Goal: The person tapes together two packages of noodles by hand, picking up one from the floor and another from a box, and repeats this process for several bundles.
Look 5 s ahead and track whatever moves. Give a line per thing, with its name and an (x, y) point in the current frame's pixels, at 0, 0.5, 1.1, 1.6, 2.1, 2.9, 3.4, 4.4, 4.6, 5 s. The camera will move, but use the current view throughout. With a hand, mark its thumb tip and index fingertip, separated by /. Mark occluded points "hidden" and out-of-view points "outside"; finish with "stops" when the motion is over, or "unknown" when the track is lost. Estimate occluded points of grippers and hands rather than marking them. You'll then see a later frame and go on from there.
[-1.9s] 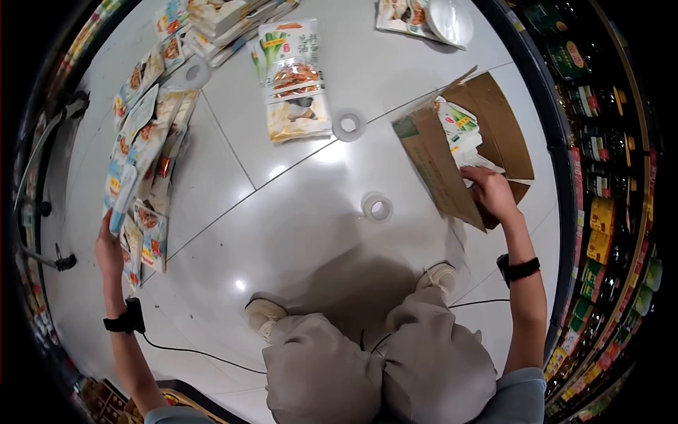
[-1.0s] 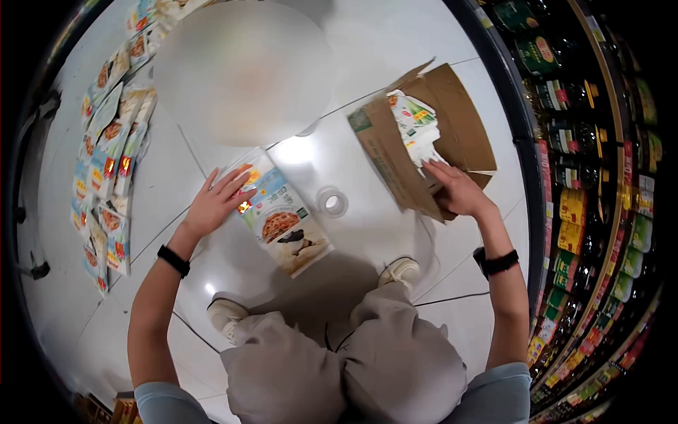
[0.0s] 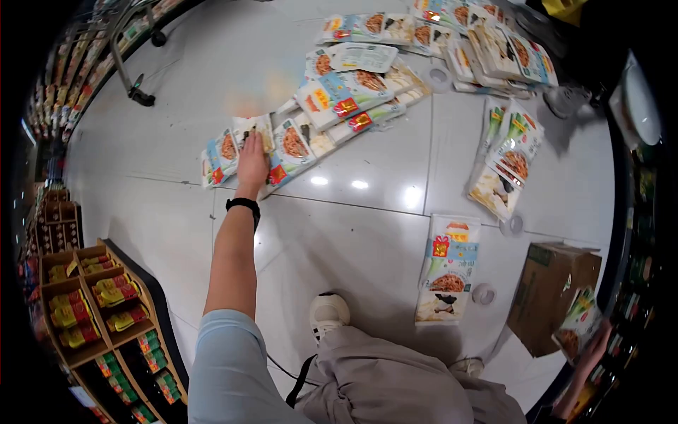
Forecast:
blue and white noodle package: (448, 270) (448, 270) (445, 292) (444, 299) (440, 297) (440, 297) (440, 297) (454, 291) (451, 288) (448, 290)
scallion noodle sauce packet: (577, 324) (489, 283) (440, 255) (449, 254) (459, 257) (457, 261) (457, 261) (479, 261) (478, 258) (471, 256)
blue and white noodle package: (231, 152) (288, 163) (300, 183) stops
roll of clear tape: (483, 294) (483, 294) (483, 294) (487, 289) (488, 304) (506, 278) (498, 283) (484, 290) (480, 290) (478, 291)
left hand: (264, 152)/(259, 130) (322, 178)/(323, 154) (460, 273)/(478, 259) (477, 276)/(490, 252) (484, 285)/(482, 266) (406, 256)/(399, 255) (419, 257)/(419, 248) (462, 251)/(465, 250) (459, 252)/(460, 252) (461, 271)/(453, 252)
right hand: (601, 328)/(604, 318) (510, 256)/(503, 250) (490, 256)/(493, 242) (484, 303)/(490, 295) (498, 307)/(498, 310) (502, 274)/(510, 282) (486, 263)/(493, 266) (484, 266)/(485, 275) stops

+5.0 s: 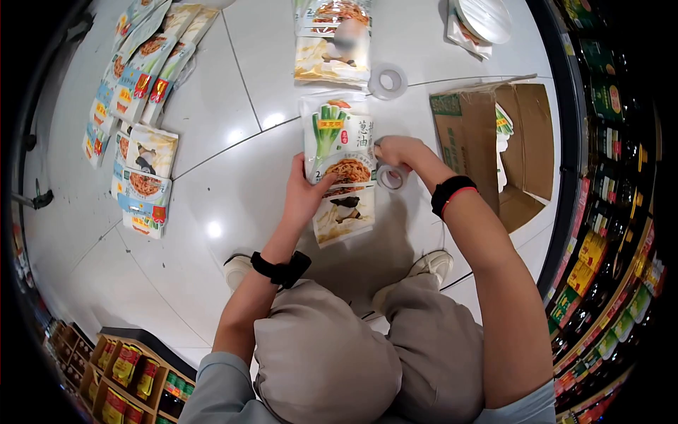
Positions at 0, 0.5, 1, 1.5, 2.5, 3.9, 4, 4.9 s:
blue and white noodle package: (342, 196) (334, 193) (346, 213) (381, 231) (284, 153) (296, 142) (294, 144) (290, 192)
scallion noodle sauce packet: (341, 146) (335, 144) (353, 156) (423, 140) hidden hidden hidden (318, 151)
roll of clear tape: (392, 177) (426, 171) (415, 172) (385, 181) (327, 198) (309, 215) (310, 214) (358, 188)
left hand: (334, 171)/(316, 152) (320, 167)/(307, 152) (328, 182)/(329, 148) (366, 163)/(406, 167) (304, 169)/(301, 158) (282, 198)/(304, 179) (282, 194)/(306, 175) (277, 164)/(288, 141)
right hand: (379, 150)/(386, 158) (405, 148)/(423, 161) (404, 149)/(413, 155) (398, 138)/(374, 120) (317, 158)/(337, 189) (313, 202)/(313, 197) (313, 182)/(318, 200) (345, 183)/(349, 177)

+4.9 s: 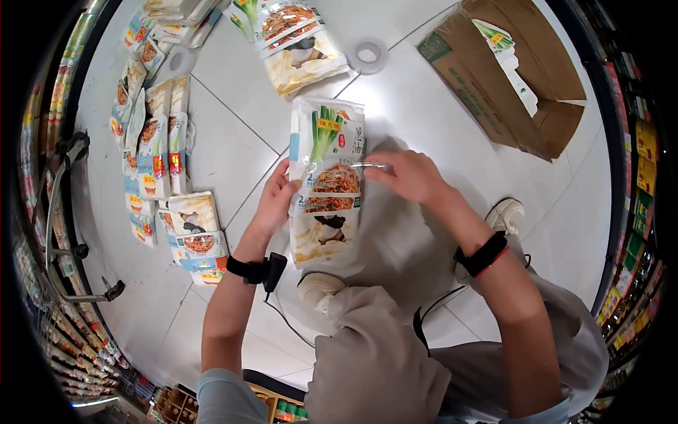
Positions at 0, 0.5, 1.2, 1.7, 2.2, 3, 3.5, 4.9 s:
blue and white noodle package: (325, 199) (342, 201) (354, 206) (352, 203) (327, 194) (325, 191) (354, 190) (287, 219)
scallion noodle sauce packet: (333, 151) (349, 158) (338, 169) (341, 176) hidden hidden hidden (269, 180)
roll of clear tape: (386, 170) (393, 176) (387, 193) (384, 201) (391, 197) (419, 177) (387, 194) (280, 165)
left hand: (299, 180)/(302, 155) (318, 174)/(320, 168) (327, 184)/(356, 178) (332, 185)/(338, 190) (316, 201)/(304, 186) (305, 198)/(305, 183) (334, 181)/(348, 178) (277, 210)/(270, 199)
right hand: (369, 170)/(373, 162) (388, 177)/(387, 166) (373, 176)/(355, 145) (365, 176)/(358, 168) (373, 175)/(379, 173) (409, 181)/(414, 168) (371, 174)/(363, 157) (276, 179)/(284, 163)

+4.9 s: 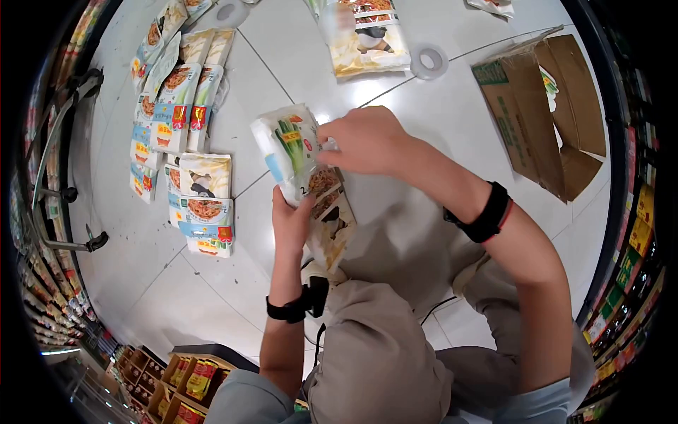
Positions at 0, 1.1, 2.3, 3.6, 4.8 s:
blue and white noodle package: (316, 201) (336, 211) (382, 206) (349, 204) (442, 190)
scallion noodle sauce packet: (305, 157) (328, 152) hidden (341, 156) (415, 186)
roll of clear tape: (331, 145) (462, 158) (423, 218) (379, 186) hidden
left hand: (309, 190)/(300, 177) (306, 184)/(316, 168) (383, 215)/(369, 196) (353, 196)/(334, 183) (367, 197)/(394, 179)
right hand: (324, 158)/(333, 144) (440, 156)/(470, 147) (404, 200)/(413, 190) (350, 171)/(360, 136) (407, 150)/(393, 140)

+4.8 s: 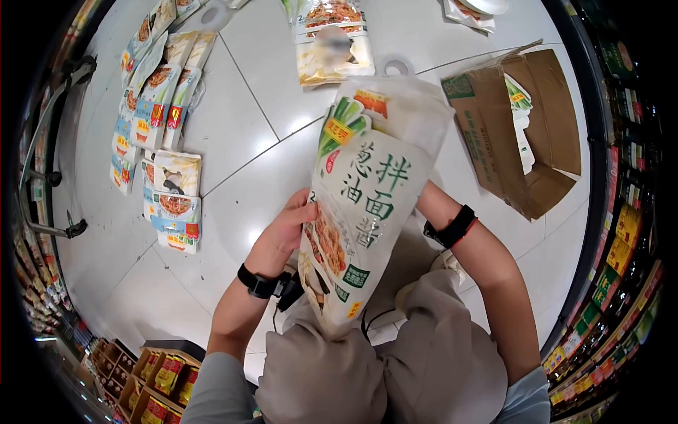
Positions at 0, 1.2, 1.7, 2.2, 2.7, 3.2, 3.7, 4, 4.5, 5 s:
blue and white noodle package: (387, 201) (267, 198) (256, 201) (194, 288) (283, 297) (264, 194) (335, 146) (339, 155) (345, 150) (346, 151)
scallion noodle sauce packet: (360, 196) hidden hidden hidden (256, 270) (244, 153) (353, 129) hidden hidden hidden
roll of clear tape: hidden (393, 121) (360, 89) (378, 203) (360, 193) (425, 152) stops
left hand: (309, 205)/(342, 188) (270, 189)/(334, 169) (266, 191)/(320, 153) (247, 282)/(271, 302) (253, 296)/(297, 268) (241, 176)/(262, 163) (337, 184)/(317, 162) (367, 209)/(368, 171) (368, 170)/(356, 161) (357, 162)/(352, 163)
right hand: (354, 161)/(342, 151) (389, 135)/(398, 127) (352, 100)/(364, 94) (385, 225)/(396, 208) (359, 224)/(368, 210) (422, 170)/(427, 157) (322, 202)/(351, 146) (357, 158)/(368, 125) (367, 140)/(370, 123) (371, 134)/(374, 133)

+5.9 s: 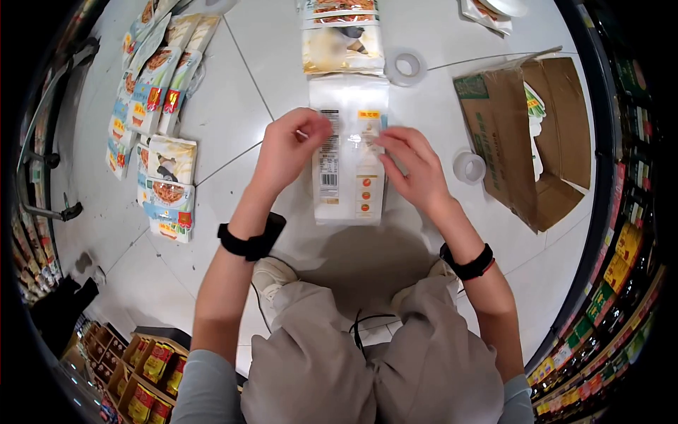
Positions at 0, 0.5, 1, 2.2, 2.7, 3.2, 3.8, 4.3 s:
left hand: (327, 126)/(325, 123) (362, 152)/(345, 139) (355, 152)/(346, 155) (368, 152)/(376, 148) (367, 157)/(373, 148) (362, 160)/(367, 152) (359, 158)/(367, 152) (364, 166)/(369, 158)
right hand: (386, 150)/(382, 139) (391, 126)/(385, 120) (419, 140)/(416, 139) (390, 155)/(388, 149) (387, 154)/(386, 152) (379, 160)/(377, 157) (376, 166)/(379, 145) (393, 159)/(390, 148)

